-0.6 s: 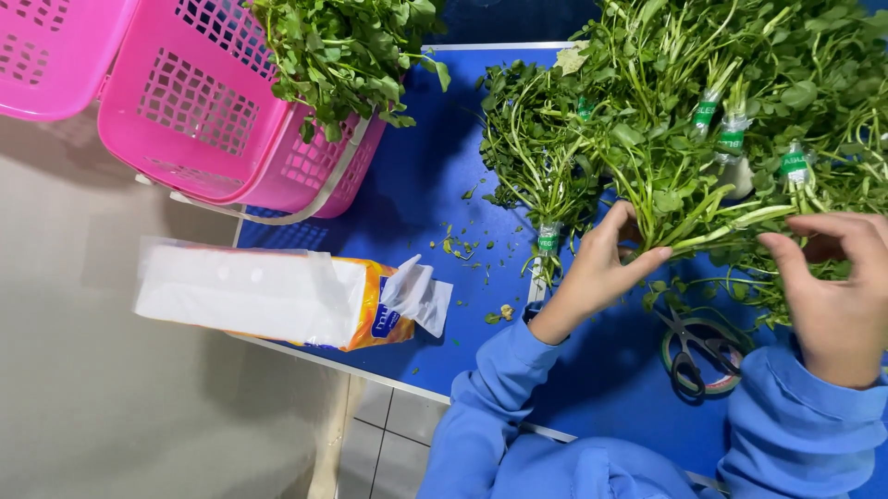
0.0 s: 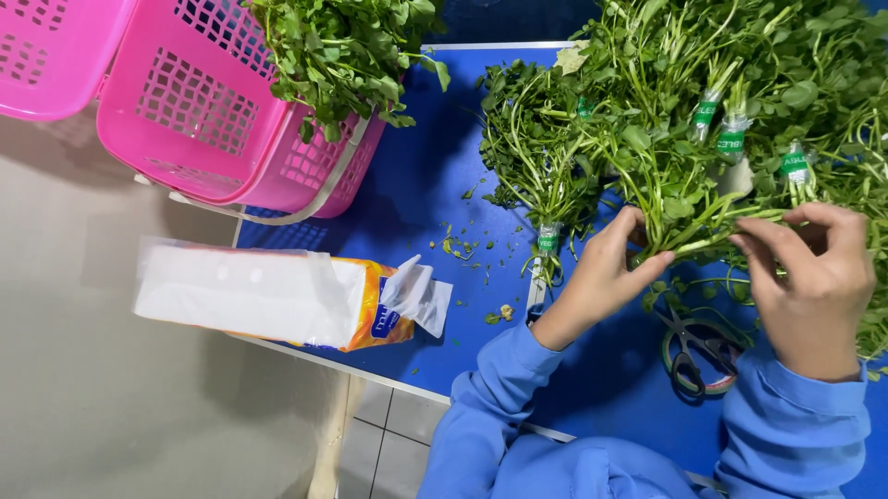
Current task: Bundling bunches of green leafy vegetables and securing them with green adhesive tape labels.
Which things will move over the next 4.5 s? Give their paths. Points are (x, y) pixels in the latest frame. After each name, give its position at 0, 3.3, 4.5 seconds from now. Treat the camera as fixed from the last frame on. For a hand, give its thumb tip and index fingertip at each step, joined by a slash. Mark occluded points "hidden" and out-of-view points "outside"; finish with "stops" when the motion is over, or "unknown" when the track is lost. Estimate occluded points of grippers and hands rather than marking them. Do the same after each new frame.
bunch of leafy greens: (673, 215) (669, 208) (661, 200)
left hand: (671, 255)/(647, 244) (661, 249)/(639, 237) (653, 240)/(630, 231)
right hand: (738, 234)/(752, 219) (802, 226)/(825, 216) (848, 207)/(839, 210)

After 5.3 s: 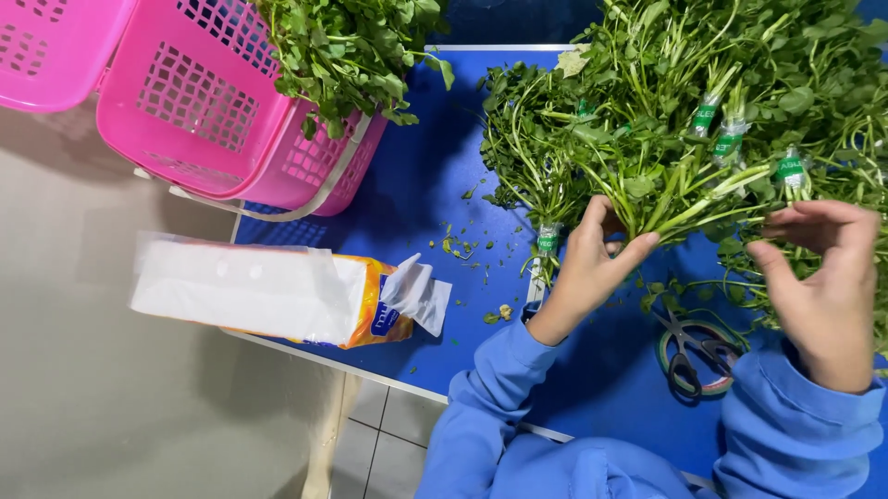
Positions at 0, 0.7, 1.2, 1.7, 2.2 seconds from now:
bunch of leafy greens: (659, 198) (676, 202) (695, 202) (679, 204) (680, 205)
left hand: (654, 235)/(623, 231) (668, 243)/(634, 233) (686, 270)/(651, 225) (671, 248)/(668, 209) (673, 252)/(667, 212)
right hand: (760, 239)/(794, 213) (688, 246)/(681, 262) (713, 231)/(716, 237) (692, 246)/(693, 254) (690, 247)/(692, 255)

